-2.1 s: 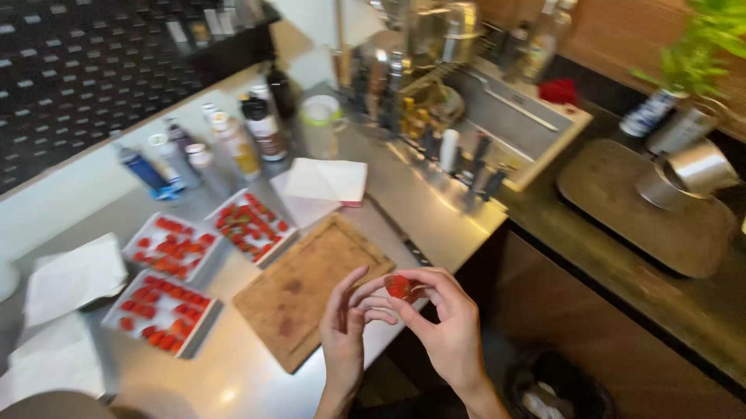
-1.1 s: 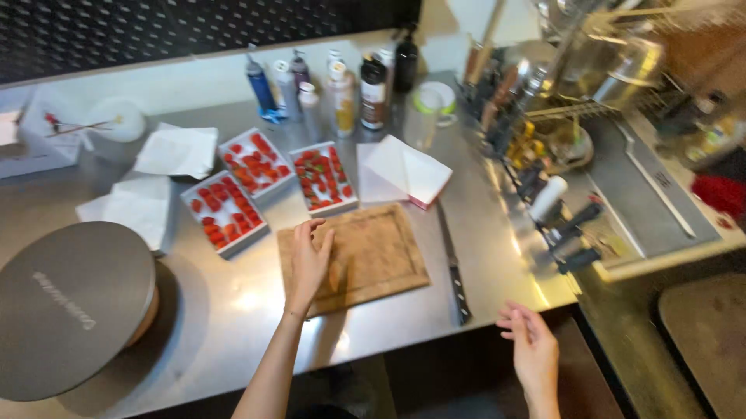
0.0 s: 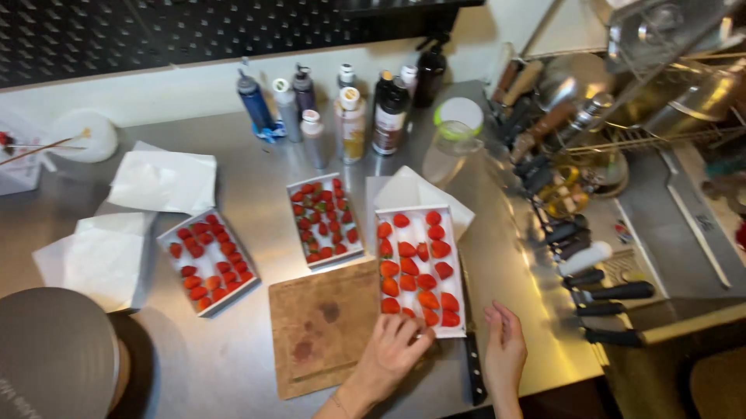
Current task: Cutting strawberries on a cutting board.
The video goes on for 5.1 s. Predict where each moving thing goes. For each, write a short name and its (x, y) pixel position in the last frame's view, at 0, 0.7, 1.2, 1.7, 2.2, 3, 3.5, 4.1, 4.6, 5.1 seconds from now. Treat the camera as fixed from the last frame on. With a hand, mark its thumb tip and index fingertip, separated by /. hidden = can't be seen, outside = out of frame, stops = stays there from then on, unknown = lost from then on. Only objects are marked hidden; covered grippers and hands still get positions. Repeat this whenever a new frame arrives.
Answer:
white box of strawberries: (418, 270) (520, 300) stops
long serrated knife with black handle: (472, 343) (472, 343) (472, 319) (610, 328) (570, 296) (560, 248) (436, 242) (348, 302) (348, 314) (347, 312)
white and red box lid: (431, 198) (431, 198) (430, 211) (424, 223) stops
white foam sheet: (388, 192) (388, 192) (388, 205) (380, 211) stops
red strawberry: hidden hidden hidden hidden (502, 260) (477, 315) (396, 329) (327, 304) stops
left hand: (418, 348)/(428, 329) (492, 338)/(496, 329) (467, 326)/(466, 321) (498, 297)/(492, 291) (515, 276)/(515, 268) (491, 338)/(473, 303) (402, 348)/(385, 323) (325, 313)/(318, 303) stops
right hand: (493, 315)/(495, 305) (517, 351)/(516, 340) (478, 374)/(494, 341) (586, 371)/(570, 361) (535, 337)/(525, 353) (515, 323)/(495, 310) (409, 332)/(405, 321) (386, 332)/(399, 331) (385, 343)/(400, 342) (380, 339)/(396, 336)

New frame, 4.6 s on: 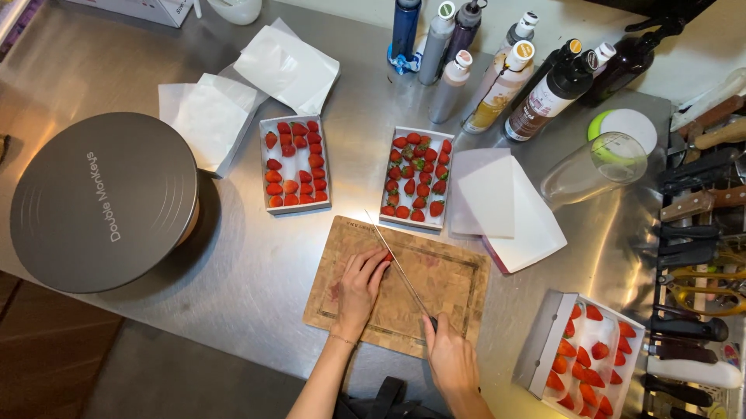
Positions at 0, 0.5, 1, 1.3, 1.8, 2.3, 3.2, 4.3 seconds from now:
long serrated knife with black handle: (403, 276) (403, 273) (445, 264) (491, 224) (520, 223) (500, 228) (446, 289) (474, 260)
red strawberry: (387, 256) (388, 260) (375, 251) (368, 245) stops
red strawberry: (436, 208) (436, 208) (436, 208) (435, 202) (448, 255) (445, 293) (434, 270) (372, 259)
left hand: (385, 264)/(385, 251) (384, 265)/(384, 251) (379, 250)/(374, 231) (435, 211)/(437, 196) (443, 266)/(423, 221) (444, 308)/(437, 283) (430, 281)/(433, 265) (370, 262)/(371, 246)
right hand: (425, 320)/(440, 327) (422, 314)/(438, 319) (457, 314)/(456, 315) (488, 278)/(473, 294) (470, 280)/(464, 266) (455, 284)/(454, 280) (468, 338)/(478, 345) (482, 311)/(473, 326)

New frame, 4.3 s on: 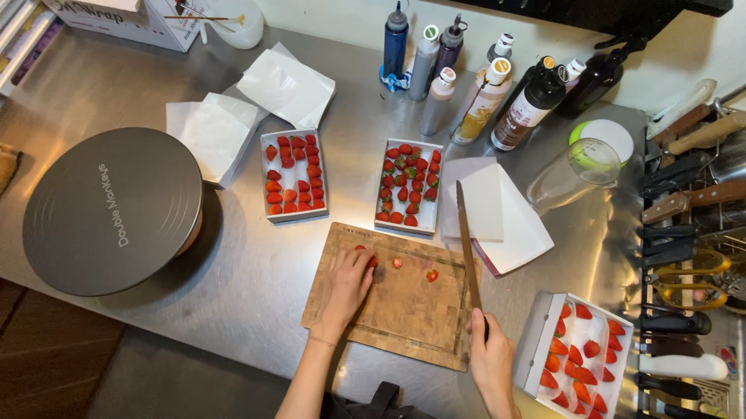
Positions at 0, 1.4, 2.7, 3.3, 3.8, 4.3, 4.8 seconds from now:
long serrated knife with black handle: (470, 262) (480, 225) (432, 300) (431, 293) (447, 309) (442, 243) (427, 229)
red strawberry: (372, 262) hidden (360, 251) stops
red strawberry: hidden hidden (416, 278) (417, 278) (366, 268) (350, 259) (351, 261)
left hand: (370, 265)/(371, 249) (381, 245)/(382, 235) (415, 284)/(413, 270) (415, 286)/(416, 273) (369, 275)/(366, 260) (348, 269)/(334, 246) (274, 193)/(281, 185)
right hand: (478, 312)/(471, 328) (466, 280)/(471, 277) (460, 344)/(463, 351) (455, 337)/(462, 348) (474, 357)/(480, 362) (461, 294)/(454, 307) (446, 279)/(436, 293)

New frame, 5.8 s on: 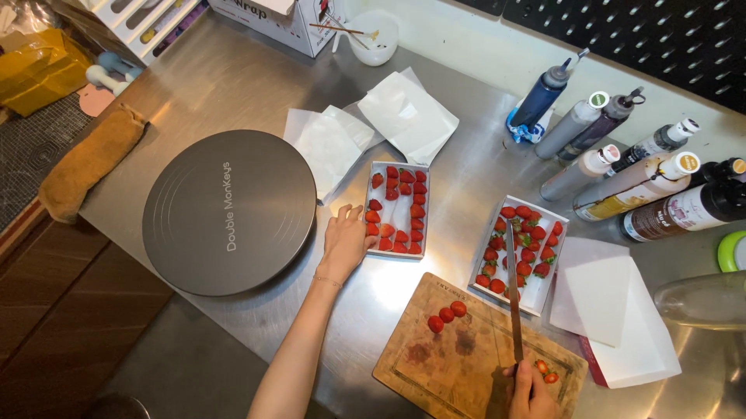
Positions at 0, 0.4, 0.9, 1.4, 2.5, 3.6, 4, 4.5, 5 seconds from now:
long serrated knife with black handle: (514, 303) (525, 310) (544, 311) (546, 310) (535, 366) (513, 380) (507, 371) (520, 373) (538, 367)
red strawberry: hidden (366, 237) (463, 235) (467, 226) stops
red strawberry: hidden hidden hidden (352, 189) (484, 332) (497, 350) (495, 354) (436, 333) (429, 330)
left hand: (376, 245)/(362, 231) (377, 246)/(364, 239) (471, 244)/(456, 235) (352, 195)/(354, 184) (497, 353)/(495, 329) (505, 371)/(514, 355) (503, 372)/(509, 356) (446, 357)/(444, 335) (444, 350)/(435, 326)
right hand: (525, 365)/(508, 375) (537, 375)/(515, 382) (552, 383)/(528, 385) (555, 376)/(534, 368) outside outside outside outside (552, 417)/(553, 417)

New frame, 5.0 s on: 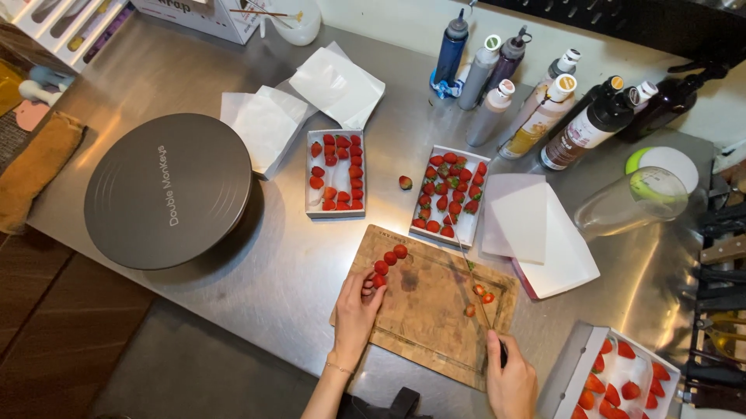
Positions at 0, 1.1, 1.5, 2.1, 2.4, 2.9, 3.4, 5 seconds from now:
long serrated knife with black handle: (478, 297) (470, 292) (469, 307) (457, 315) (453, 314) (466, 310) (482, 305) hidden
red strawberry: hidden (339, 205) (437, 290) (436, 292) (437, 291) (430, 282) (441, 286) (401, 197)
left hand: (384, 288)/(374, 269) (345, 211)/(331, 184) (436, 303)/(437, 281) (437, 301)/(438, 286) (436, 300)/(437, 286) (432, 292)/(431, 278) (446, 294)/(443, 279) (362, 158)/(361, 148)
right hand: (491, 336)/(496, 338) (488, 336)/(493, 340) (493, 360)/(492, 369) (484, 368)/(486, 371) (482, 368)/(484, 377) (493, 363)/(485, 377) (505, 362)/(496, 376) unknown

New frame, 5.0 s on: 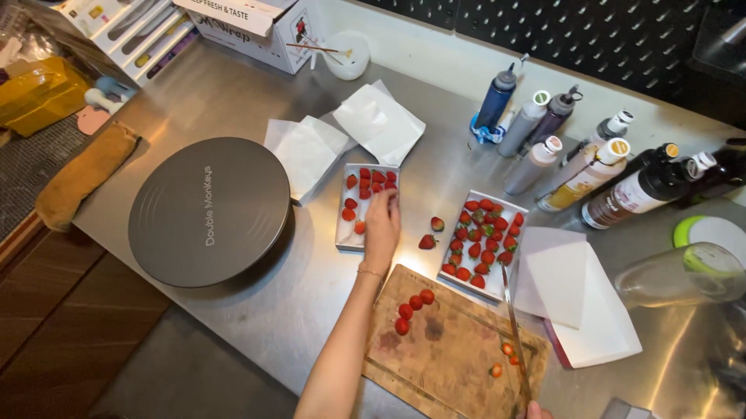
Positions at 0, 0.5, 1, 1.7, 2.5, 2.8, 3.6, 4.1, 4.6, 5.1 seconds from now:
long serrated knife with black handle: hidden hidden (513, 336) (479, 375) (478, 372) (471, 359) (517, 363) (476, 325) (526, 354) (520, 356)
red strawberry: hidden hidden (369, 181) (454, 342) (459, 344) (459, 343) (421, 326) stops
left hand: (396, 202)/(396, 193) (384, 187)/(375, 171) (379, 186)/(370, 174) (469, 359)/(466, 344) (468, 360)/(469, 343) (467, 360)/(467, 343) (468, 368)/(471, 352) (543, 408)/(538, 368) (347, 177)/(354, 168) (385, 181)/(385, 173)

